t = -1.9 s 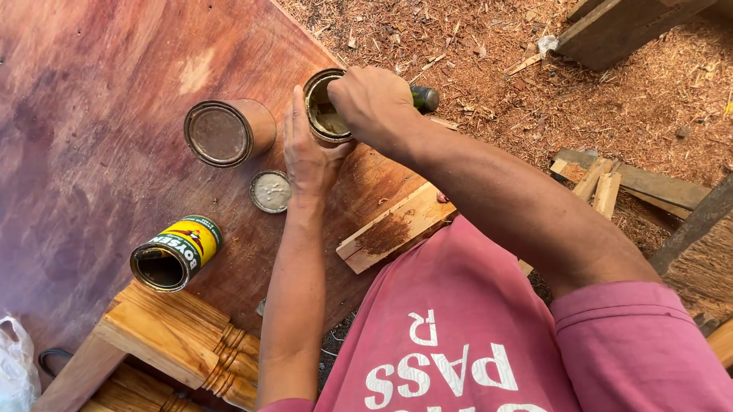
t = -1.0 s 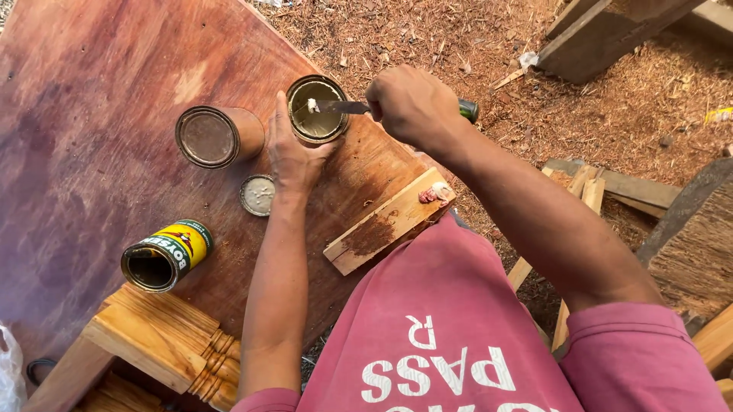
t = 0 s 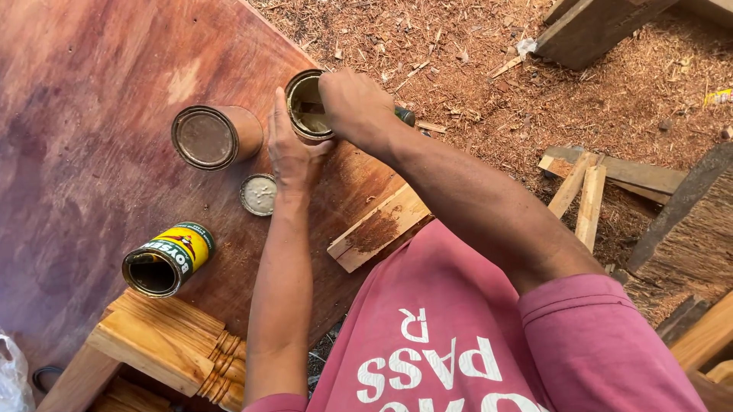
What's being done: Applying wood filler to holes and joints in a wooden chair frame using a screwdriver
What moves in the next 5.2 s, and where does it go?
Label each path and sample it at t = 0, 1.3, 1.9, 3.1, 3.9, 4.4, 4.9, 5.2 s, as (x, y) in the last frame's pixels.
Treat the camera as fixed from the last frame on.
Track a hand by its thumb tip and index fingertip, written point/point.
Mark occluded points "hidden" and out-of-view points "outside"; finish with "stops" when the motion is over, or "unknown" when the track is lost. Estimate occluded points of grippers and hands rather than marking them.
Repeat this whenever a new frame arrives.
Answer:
screwdriver with green and black handle: (372, 113) (365, 108) (381, 124) (469, 252) (470, 268) (470, 277) (475, 278) (476, 280)
round metal can lid: (261, 195) (261, 195) (261, 195) (261, 195) (261, 195) (271, 196) (313, 110) (313, 105)
left hand: (340, 132)/(276, 90) (343, 132)/(277, 89) (340, 131)/(274, 88) (458, 234)/(455, 240) (397, 219)/(370, 195) (297, 195)/(235, 185) (342, 131)/(307, 135) (342, 129)/(315, 112)
right hand: (305, 120)/(332, 105) (309, 118)/(331, 102) (376, 120)/(371, 135) (484, 279)/(463, 229) (486, 287)/(452, 224) (484, 294)/(451, 232) (486, 290)/(457, 230) (489, 296)/(456, 227)

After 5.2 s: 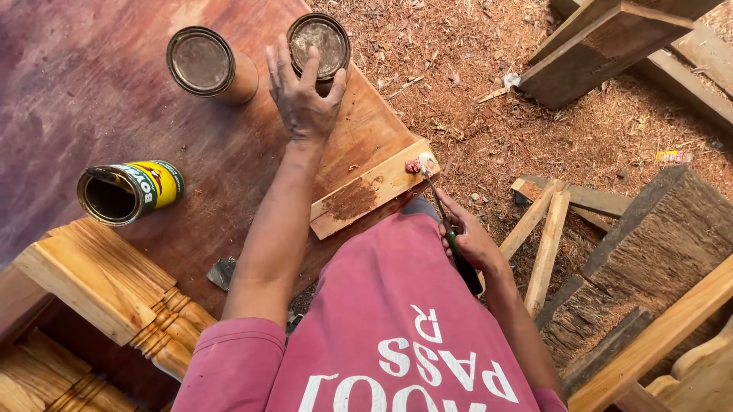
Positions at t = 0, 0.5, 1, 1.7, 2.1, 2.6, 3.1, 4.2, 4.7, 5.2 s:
screwdriver with green and black handle: (450, 235) (451, 231) (453, 217) (487, 185) (492, 169) (487, 161) (481, 152) (496, 155) (493, 154) (482, 162)
left hand: (342, 72)/(319, 51) (324, 31)/(320, 46) unknown
right hand: (463, 239)/(436, 190) (455, 242)/(434, 184) (455, 231)/(437, 178) (477, 185)/(449, 176) (467, 172)/(456, 176) (449, 161)/(458, 168) (447, 156)/(466, 166) (454, 147)/(477, 163) (455, 162)/(478, 179) (453, 167)/(468, 184)

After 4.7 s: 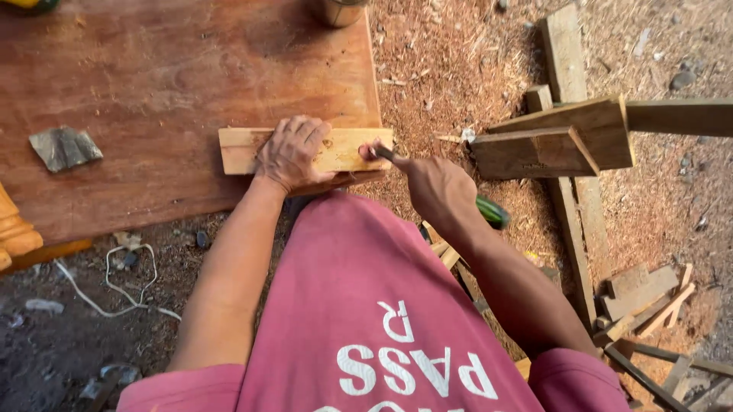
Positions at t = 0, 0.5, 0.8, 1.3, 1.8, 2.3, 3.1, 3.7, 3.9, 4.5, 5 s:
screwdriver with green and black handle: (440, 185) (426, 188) (440, 197) (427, 187) (430, 197) (434, 205) (425, 202) (445, 201) (435, 201) (442, 206) (436, 192)
right hand: (402, 173)/(413, 201) (398, 178)/(402, 201) (401, 175)/(419, 202) (396, 173)/(413, 202) (404, 164)/(403, 190) (398, 174)/(406, 205) (396, 184)/(395, 201) (402, 160)/(415, 193) (403, 173)/(410, 198) (404, 169)/(419, 200) (404, 160)/(418, 194)

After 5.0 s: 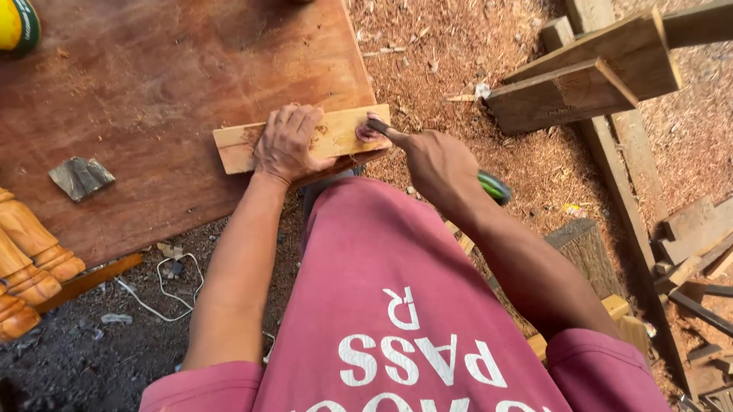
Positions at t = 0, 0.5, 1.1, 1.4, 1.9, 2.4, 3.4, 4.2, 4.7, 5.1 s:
screwdriver with green and black handle: (439, 159) (429, 170) (444, 174) (436, 168) (429, 177) (436, 171) (444, 181) (440, 182) (447, 189) (448, 184)
right hand: (399, 130)/(420, 164) (393, 136)/(412, 169) (405, 141)/(419, 175) (402, 137)/(412, 172) (401, 156)/(406, 180) (408, 142)/(420, 172) (406, 158)/(424, 186) (406, 161)/(420, 187) (412, 162)/(426, 192) (405, 156)/(417, 189)

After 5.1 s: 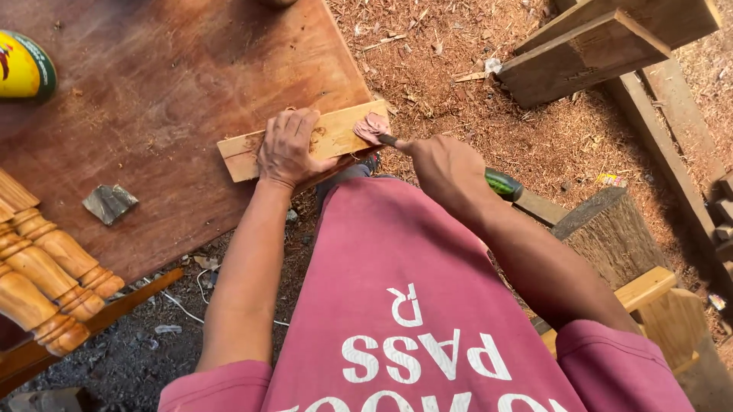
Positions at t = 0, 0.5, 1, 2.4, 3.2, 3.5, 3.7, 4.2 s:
screwdriver with green and black handle: (448, 165) (435, 174) (385, 171) (348, 185) (365, 186) (385, 248) (389, 292) (358, 403)
small wooden mixing board: (305, 140) (304, 146) (302, 126) (298, 120) (315, 112) (301, 116) (312, 130) (339, 188)
left hand: (340, 157)/(315, 117) (342, 157)/(316, 117) (332, 142)/(317, 106) (325, 130)/(315, 111) (316, 132)/(316, 116) (320, 132)/(307, 101) (330, 150)/(308, 117) (346, 207)/(334, 183)
right hand: (399, 141)/(418, 174) (420, 170)/(392, 157) (392, 182)/(373, 137) (351, 197)/(359, 142) (348, 204)/(352, 162) (371, 265)/(385, 228) (371, 305)/(396, 276) (347, 404)/(375, 394)

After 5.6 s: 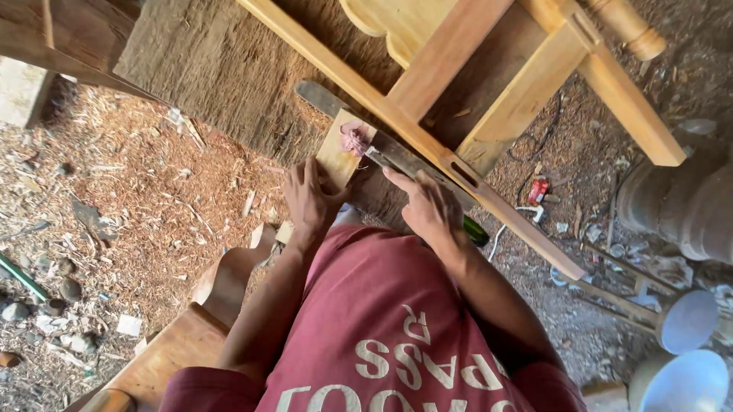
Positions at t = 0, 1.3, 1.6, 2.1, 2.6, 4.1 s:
screwdriver with green and black handle: (424, 192) (499, 250) (525, 237) (532, 216) (548, 207) (504, 206)
right hand: (414, 206)/(386, 171) (489, 235)/(481, 203) (509, 223)/(486, 184) (509, 199)/(489, 183) (513, 192)/(493, 177) (481, 201)/(445, 159)

